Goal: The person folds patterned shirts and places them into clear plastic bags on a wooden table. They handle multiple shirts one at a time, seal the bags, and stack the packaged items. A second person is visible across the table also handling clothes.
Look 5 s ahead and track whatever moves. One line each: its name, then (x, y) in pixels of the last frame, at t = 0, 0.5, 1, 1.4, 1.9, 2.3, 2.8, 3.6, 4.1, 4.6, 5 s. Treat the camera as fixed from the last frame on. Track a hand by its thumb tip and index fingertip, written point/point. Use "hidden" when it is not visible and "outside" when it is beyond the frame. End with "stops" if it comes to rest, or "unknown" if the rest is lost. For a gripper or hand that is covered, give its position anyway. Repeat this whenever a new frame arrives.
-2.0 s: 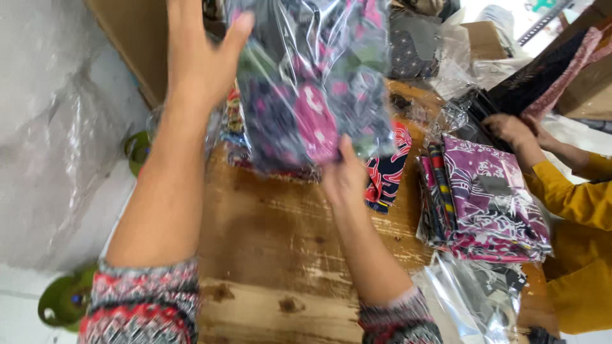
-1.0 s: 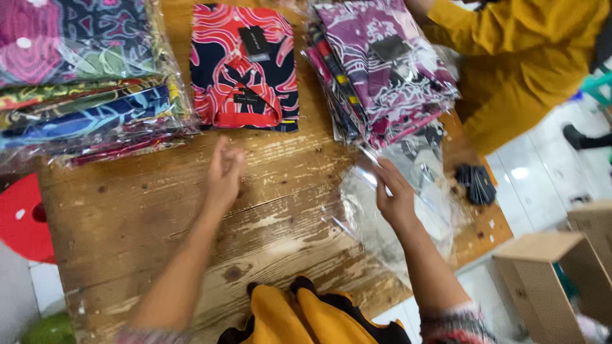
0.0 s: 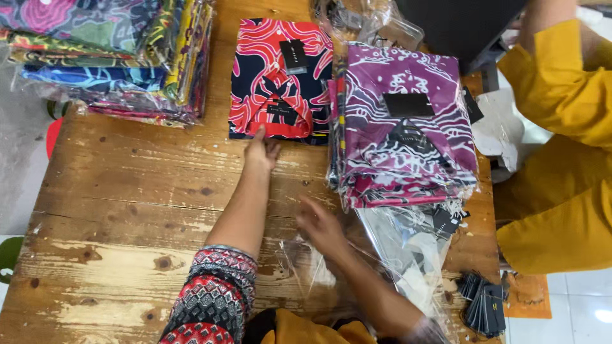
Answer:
red and navy swirl shirt: (282, 79) (254, 125) (236, 159) (241, 163) (240, 168) (203, 192) (209, 246) (233, 287) stops
yellow and navy patterned shirt: hidden hidden (302, 122) (302, 122) (302, 122) (302, 122) (302, 122) (302, 122) (268, 125) (275, 134) (275, 134)
clear plastic bag: (335, 272) (393, 258) (393, 258) (393, 258) (393, 258) (393, 258) (393, 258) (350, 276) (360, 257) (361, 257) (361, 263)
left hand: (263, 125)/(265, 127) (224, 178)/(221, 176) (191, 198)/(194, 191) (201, 203)/(204, 199) (201, 200)/(205, 196) (185, 206)/(197, 200) (162, 288)/(181, 276) (193, 229)/(165, 213) (255, 160)/(246, 166) (285, 274)/(287, 265) (306, 306)/(309, 294)
right hand: (300, 222)/(302, 199) (302, 105)/(307, 87) (260, 151)/(262, 134) (298, 141)/(314, 122) (278, 148)/(279, 140) (233, 203)/(216, 178) (255, 217)/(247, 206) (381, 266)/(397, 258) (405, 286)/(427, 274) (397, 293)/(396, 291) (403, 277)/(403, 274)

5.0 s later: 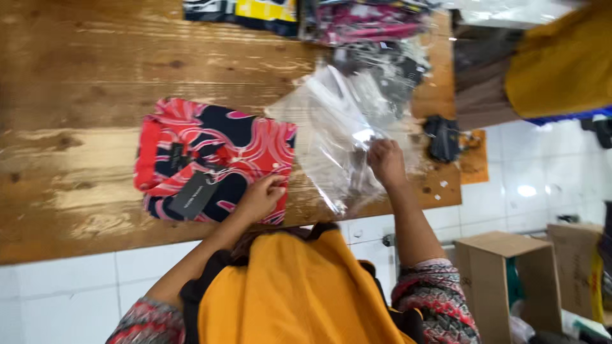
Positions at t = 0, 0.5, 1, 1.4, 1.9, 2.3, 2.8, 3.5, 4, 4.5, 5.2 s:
red and navy swirl shirt: (215, 161) (215, 161) (215, 161) (215, 161) (189, 180) (207, 161) (200, 158) (203, 168) (236, 139) (273, 100) (236, 147)
clear plastic bag: (330, 139) (329, 145) (283, 176) (216, 194) outside outside outside outside outside (66, 153) (92, 146)
left hand: (280, 185)/(282, 176) (310, 156)/(311, 156) (274, 167)/(274, 158) (205, 197)/(203, 189) outside outside (124, 214)/(132, 199) (161, 206)/(176, 191) outside (108, 113)/(100, 90) (139, 154)/(144, 136)
right hand: (368, 148)/(368, 146) (353, 160)/(354, 158) (286, 178)/(295, 161) (242, 174)/(242, 174) (187, 141)/(184, 124) (220, 132)/(222, 117) (214, 128)/(204, 107) (201, 225)/(204, 179) (246, 148)/(245, 141) (308, 121)/(283, 117) (276, 136)/(255, 142)

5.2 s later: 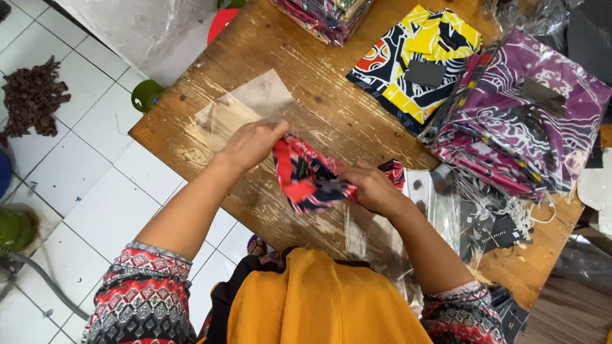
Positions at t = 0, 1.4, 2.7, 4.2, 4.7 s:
red and navy swirl shirt: (323, 177) (332, 156) (303, 189) (255, 125) (294, 128)
clear plastic bag: (251, 115) (307, 101) (303, 162) (259, 125) (295, 128)
left hand: (270, 135)/(282, 128) (308, 159)/(305, 155) (264, 218)/(262, 199) (308, 64)/(310, 35) (287, 188)/(284, 187)
right hand: (358, 187)/(341, 180) (339, 163)/(341, 145) (339, 219)/(347, 198) (323, 225)/(313, 221) (356, 148)/(366, 140)

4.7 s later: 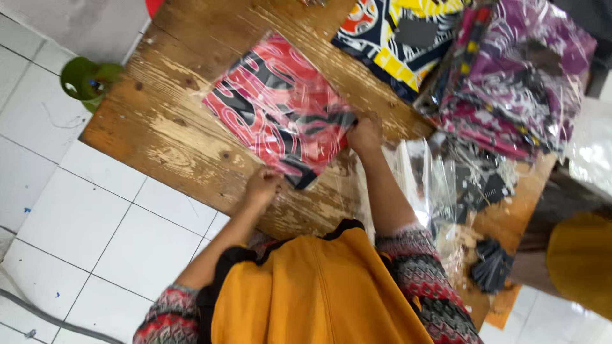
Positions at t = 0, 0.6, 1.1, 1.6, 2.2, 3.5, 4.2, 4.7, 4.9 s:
red and navy swirl shirt: (280, 108) (277, 112) (285, 145) (272, 130) (284, 138) (293, 143) (292, 141) (296, 139) (294, 136)
clear plastic bag: (280, 108) (277, 112) (285, 145) (273, 134) (284, 140) (293, 145) (292, 143) (296, 140) (294, 139)
left hand: (283, 175)/(279, 175) (272, 193)/(261, 174) (191, 150)/(195, 147) (229, 194)/(223, 174) (270, 209)/(258, 204) (279, 216)/(270, 214) (274, 212)/(277, 215) (269, 210)/(273, 211) (267, 212)/(271, 214)
right hand: (351, 123)/(361, 113) (351, 151)/(353, 141) (361, 111)/(362, 106) (359, 136)/(358, 135) (341, 180)/(346, 158) (303, 223)/(297, 218) (273, 227)/(272, 222) (291, 242)/(294, 239) (347, 228)/(347, 226)

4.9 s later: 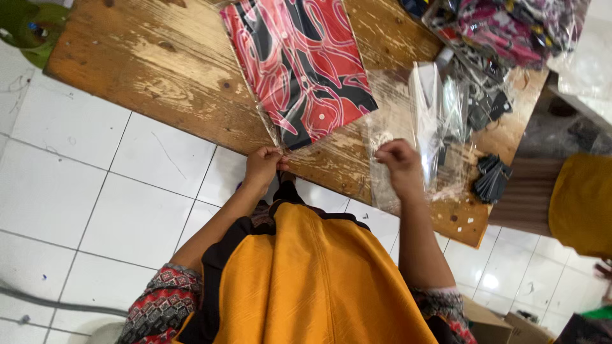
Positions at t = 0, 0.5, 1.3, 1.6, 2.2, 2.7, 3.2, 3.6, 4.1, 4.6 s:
red and navy swirl shirt: (300, 67) (295, 71) (284, 69) (294, 73) (325, 95) (324, 72) (308, 70) (302, 75) (291, 86) (290, 86)
clear plastic bag: (300, 70) (295, 74) (283, 72) (293, 76) (326, 96) (324, 74) (308, 70) (302, 75) (291, 86) (290, 86)
left hand: (277, 154)/(281, 156) (281, 155)/(286, 155) (261, 157)/(263, 156) (262, 157)/(257, 154) (312, 164)/(313, 157) (300, 143)/(301, 145) (281, 151)/(283, 146) (267, 148)/(271, 139) (245, 148)/(244, 150) (231, 134)/(235, 139)
right hand: (369, 154)/(370, 151) (287, 164)/(291, 157) (473, 157)/(475, 154) (570, 183)/(577, 178) (351, 149)/(349, 140) (317, 148)/(320, 122) (347, 151)/(342, 137) (345, 143)/(341, 140) (343, 138)/(349, 136) (289, 167)/(290, 135)

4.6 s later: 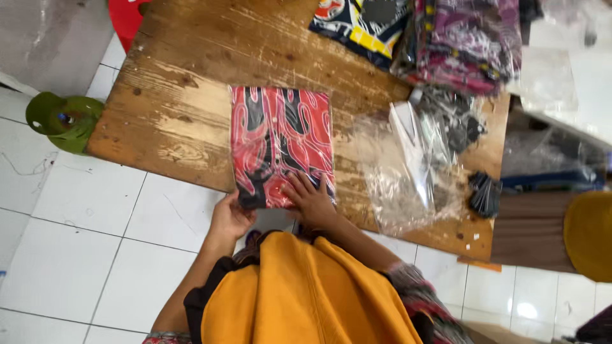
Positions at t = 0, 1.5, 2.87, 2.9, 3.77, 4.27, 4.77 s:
red and navy swirl shirt: (282, 145) (294, 136) (368, 56) (371, 57) (368, 24) outside outside
clear plastic bag: (282, 145) (294, 136) (368, 56) (371, 57) (368, 24) outside outside
left hand: (236, 193)/(240, 197) (244, 132)/(239, 127) outside outside outside outside outside
right hand: (290, 215)/(287, 187) (343, 111)/(342, 104) (412, 85)/(407, 76) (414, 88)/(410, 79) (444, 52)/(442, 44) (501, 22)/(522, 8) (516, 4)/(520, 3)

